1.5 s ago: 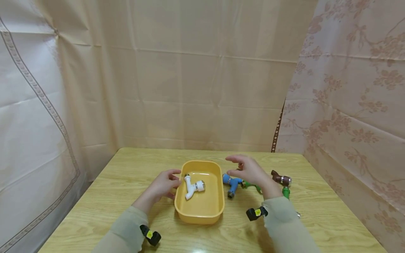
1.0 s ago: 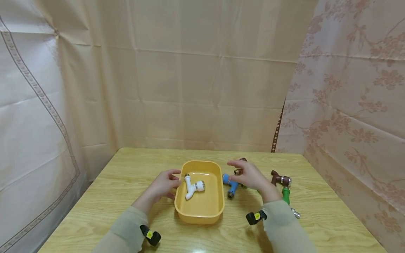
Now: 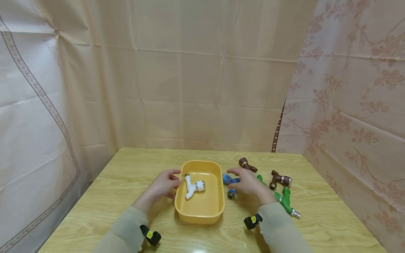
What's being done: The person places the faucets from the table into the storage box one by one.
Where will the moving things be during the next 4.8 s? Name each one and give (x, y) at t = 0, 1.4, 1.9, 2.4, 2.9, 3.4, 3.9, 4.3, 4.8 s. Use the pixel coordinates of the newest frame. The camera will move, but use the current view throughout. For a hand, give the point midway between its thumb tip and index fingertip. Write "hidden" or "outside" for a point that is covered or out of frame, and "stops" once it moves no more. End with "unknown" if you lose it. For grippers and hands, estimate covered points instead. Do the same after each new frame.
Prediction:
blue faucet: (232, 183) (230, 183) (230, 182) (231, 182) (231, 182) (232, 180) (234, 177) (234, 174) (236, 172)
right hand: (228, 178) (225, 178) (224, 178) (224, 178) (225, 178) (227, 176) (229, 172) (230, 170) (230, 167)

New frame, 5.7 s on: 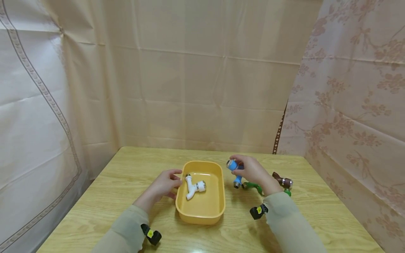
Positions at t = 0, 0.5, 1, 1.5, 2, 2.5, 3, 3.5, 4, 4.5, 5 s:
blue faucet: (237, 170) (235, 170) (231, 170) (226, 170) (220, 171) (215, 172) (210, 174) (205, 176) (200, 180) (197, 186) (196, 190)
right hand: (231, 165) (229, 165) (225, 165) (220, 166) (214, 167) (209, 168) (204, 170) (199, 172) (193, 177) (190, 183) (190, 186)

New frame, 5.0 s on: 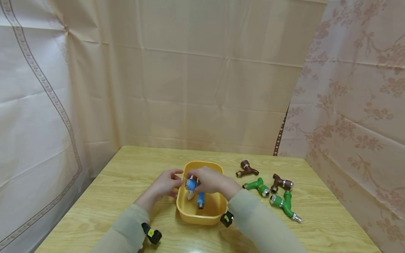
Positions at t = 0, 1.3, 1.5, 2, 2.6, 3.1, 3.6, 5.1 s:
blue faucet: (197, 190) (195, 197) (195, 197) (195, 199) (194, 202) stops
right hand: (190, 186) (190, 194) (190, 194) (190, 195) (191, 190) (194, 185) (200, 178) (224, 173)

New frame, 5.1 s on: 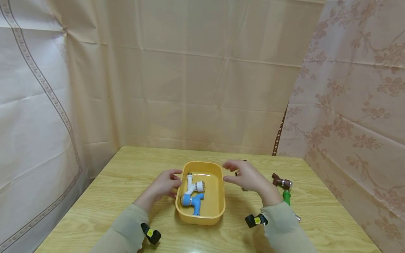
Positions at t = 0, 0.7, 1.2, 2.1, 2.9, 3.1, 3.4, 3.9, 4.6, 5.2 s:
right hand: (223, 172) (236, 171) (246, 172) (262, 177) (273, 184) (275, 184) (277, 185) (276, 188) (274, 191) (274, 192)

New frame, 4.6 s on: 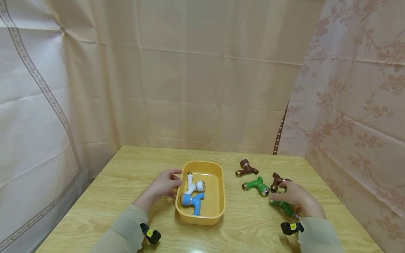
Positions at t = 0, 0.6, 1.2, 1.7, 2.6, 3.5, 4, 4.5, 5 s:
green faucet with silver nozzle: (285, 205) (285, 206) (285, 205) (286, 204) (283, 189) (279, 181) (275, 178) (273, 179) (268, 179)
right hand: (274, 190) (274, 191) (275, 193) (276, 191) (275, 180) (271, 173) (268, 170) (266, 171) (261, 172)

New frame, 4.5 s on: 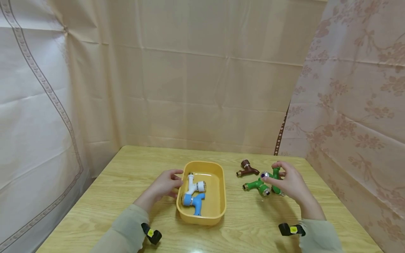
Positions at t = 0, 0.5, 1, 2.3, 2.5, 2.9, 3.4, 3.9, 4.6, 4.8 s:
green faucet with silver nozzle: (274, 179) (269, 180) (259, 179) (240, 170) (238, 169) (236, 166) (232, 162) (227, 158) (217, 160) (214, 162)
right hand: (267, 172) (262, 172) (251, 172) (232, 168) (230, 168) (228, 165) (225, 161) (220, 159) (209, 161) (207, 163)

